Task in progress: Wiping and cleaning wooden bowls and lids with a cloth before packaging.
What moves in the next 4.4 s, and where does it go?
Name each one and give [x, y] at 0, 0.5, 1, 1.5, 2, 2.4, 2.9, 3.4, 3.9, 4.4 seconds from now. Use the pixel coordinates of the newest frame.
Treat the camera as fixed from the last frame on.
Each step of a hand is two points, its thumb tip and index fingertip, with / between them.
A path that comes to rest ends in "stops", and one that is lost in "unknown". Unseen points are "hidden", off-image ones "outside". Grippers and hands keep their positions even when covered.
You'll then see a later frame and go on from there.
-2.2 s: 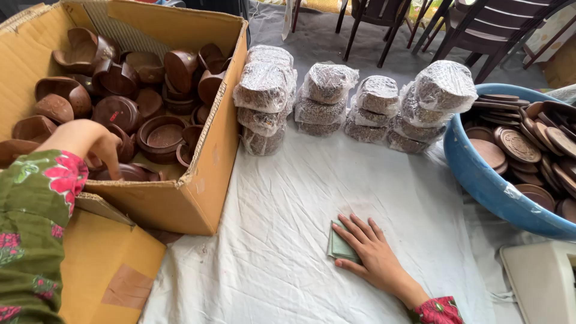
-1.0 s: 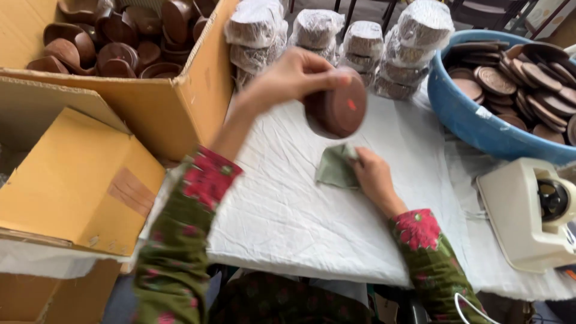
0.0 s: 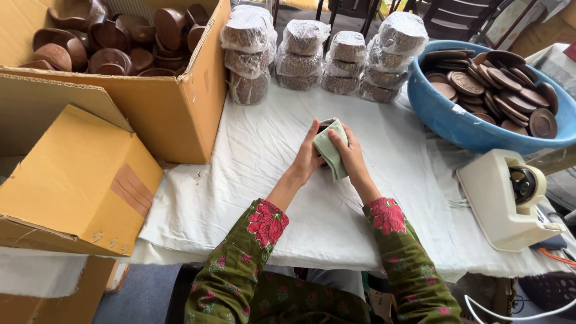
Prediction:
dark wooden notched bowl: [326, 137] [323, 127] [341, 132] [313, 122] [326, 129] [339, 143] [340, 145] [346, 142] [329, 130] [344, 142]
light green cloth: [332, 149] [345, 143] [353, 142] [335, 138] [341, 143] [362, 143] [361, 137] [365, 137] [346, 135] [361, 137]
left hand: [314, 122]/[332, 123] [317, 119]/[342, 121] [344, 165]/[330, 108] [324, 131]/[301, 115] [316, 130]/[320, 122] [347, 165]/[338, 118] [348, 148]/[320, 124] [353, 164]/[336, 114] [345, 154]/[315, 112] [357, 176]/[327, 121]
right hand: [333, 131]/[332, 122] [349, 126]/[341, 126] [356, 128]/[348, 131] [352, 127]/[334, 128] [346, 131]/[342, 132] [367, 127]/[352, 125] [368, 122]/[361, 127] [374, 120]/[363, 127] [351, 124]/[343, 123] [369, 118]/[360, 127]

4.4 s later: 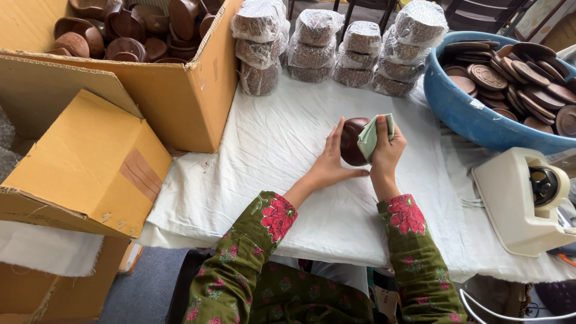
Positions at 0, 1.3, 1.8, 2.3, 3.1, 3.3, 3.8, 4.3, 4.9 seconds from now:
dark wooden notched bowl: [355, 141] [346, 142] [349, 131] [357, 148] [332, 127] [334, 128] [342, 129] [350, 139] [358, 144]
light green cloth: [373, 136] [365, 134] [370, 129] [378, 135] [350, 138] [348, 142] [364, 138] [375, 134] [385, 133]
left hand: [367, 176]/[338, 120] [352, 172]/[335, 116] [362, 158]/[329, 112] [349, 167]/[361, 131] [334, 126]/[314, 118] [320, 119]/[333, 124] [343, 132]/[327, 107] [363, 160]/[339, 113] [355, 170]/[357, 119]
right hand: [382, 117]/[372, 126] [362, 124]/[359, 113] [368, 121]/[371, 107] [378, 122]/[371, 119] [346, 133]/[362, 105] [337, 143]/[355, 104] [361, 125]/[360, 113] [376, 121]/[370, 116] [396, 121]/[379, 118]

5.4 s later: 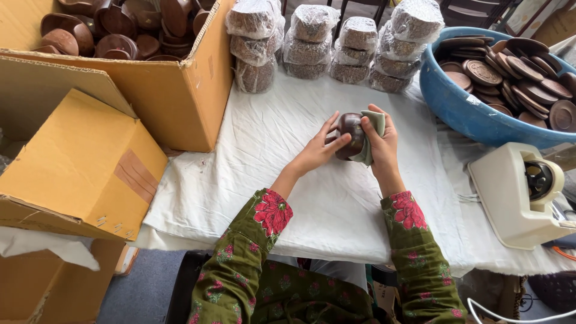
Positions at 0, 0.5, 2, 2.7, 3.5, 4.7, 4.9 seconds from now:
dark wooden notched bowl: [351, 135] [331, 134] [356, 142] [349, 142] [350, 136] [349, 142] [351, 141]
light green cloth: [370, 135] [341, 134] [372, 121] [356, 142] [368, 122] [360, 147] [366, 140]
left hand: [350, 144]/[336, 111] [318, 117]/[337, 128] [363, 170]/[360, 114] [349, 168]/[344, 116] [348, 160]/[352, 118] [352, 171]/[350, 121] [356, 168]/[349, 117]
right hand: [366, 118]/[369, 107] [363, 123]/[343, 127] [375, 118]/[361, 119] [370, 124]/[349, 137] [376, 123]/[357, 122] [353, 147]/[351, 139] [360, 131]/[359, 125]

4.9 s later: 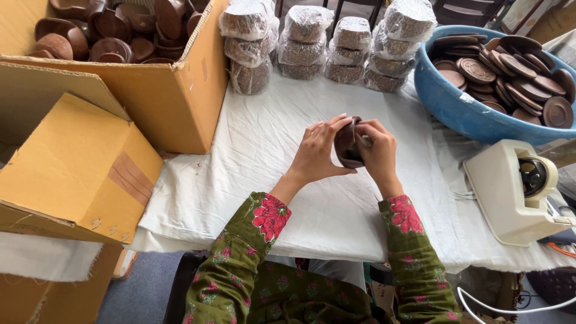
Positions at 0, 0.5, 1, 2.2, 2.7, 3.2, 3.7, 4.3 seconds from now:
light green cloth: [364, 141] [356, 148] hidden [355, 147] [345, 146] [342, 140] [353, 134] [334, 127]
left hand: [354, 170]/[347, 119] [352, 172]/[348, 119] [345, 168]/[364, 134] [349, 145]/[342, 134] [337, 128]/[333, 134] [326, 120]/[320, 120] [336, 127]/[320, 110] [346, 142]/[336, 106]
right hand: [358, 133]/[357, 127] [348, 149]/[344, 138] [350, 156]/[351, 145] [364, 130]/[364, 125] [352, 135]/[349, 131] [362, 129]/[359, 124] [363, 131]/[359, 120] [365, 126]/[371, 113]

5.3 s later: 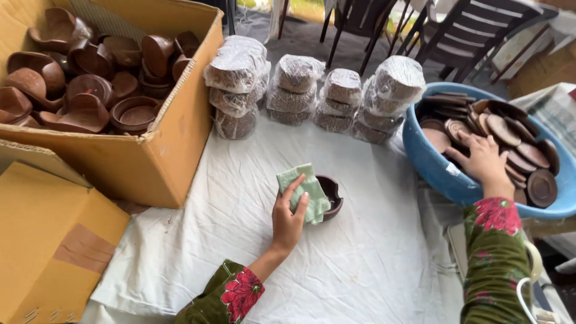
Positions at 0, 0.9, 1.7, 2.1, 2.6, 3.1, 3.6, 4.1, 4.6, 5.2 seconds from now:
light green cloth: [303, 191] [294, 186] [288, 188] [290, 187] [291, 188] [297, 188] stops
large light brown wooden lid: hidden hidden [464, 134] [513, 141] [510, 146] stops
left hand: [304, 194]/[302, 177] [296, 192]/[287, 171] [292, 190]/[283, 170] [293, 191]/[285, 170] [295, 193]/[287, 173] [298, 191]/[291, 172] [297, 191]/[290, 173] [290, 188]/[289, 175] stops
right hand: [449, 153]/[464, 133] [491, 140]/[497, 130] [471, 136]/[486, 135] [471, 154]/[511, 141] [436, 126]/[444, 117] [429, 144]/[432, 131] [529, 107]/[511, 97] [426, 137]/[432, 134] [431, 140]/[440, 131] [445, 121]/[445, 125]

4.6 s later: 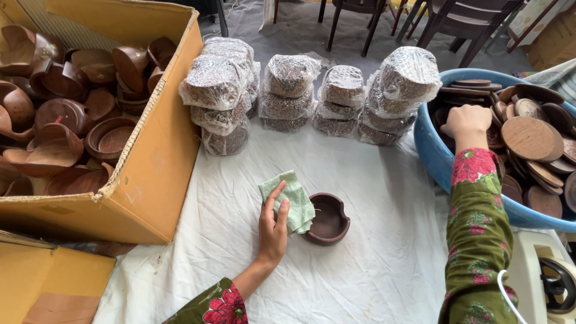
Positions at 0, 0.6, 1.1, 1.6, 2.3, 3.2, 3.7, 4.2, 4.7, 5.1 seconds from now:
light green cloth: [288, 201] [291, 200] [291, 201] [292, 199] [292, 199] [288, 198] [288, 205] [290, 203] [293, 205] [305, 204]
handful of small wooden lids: hidden hidden [491, 84] hidden hidden [470, 165] [408, 238] stops
small round wooden lid: hidden hidden hidden hidden hidden hidden [422, 230] [422, 230] [413, 229] [335, 213]
left hand: [285, 200]/[284, 182] [288, 199]/[287, 184] [288, 200]/[288, 184] [289, 200]/[290, 184] [289, 198]/[293, 186] [288, 198]/[289, 184] [289, 206]/[288, 189] [293, 206]/[291, 188] [302, 212]/[289, 187] [304, 198]/[303, 182]
right hand: [441, 129]/[451, 119] [457, 107]/[457, 112] [499, 87]/[505, 76] [478, 82]/[475, 86] [462, 107]/[463, 107] [498, 146]/[503, 158] [436, 202]/[450, 193] [420, 223]/[444, 209] [410, 228]/[429, 215] [335, 219]/[343, 219]

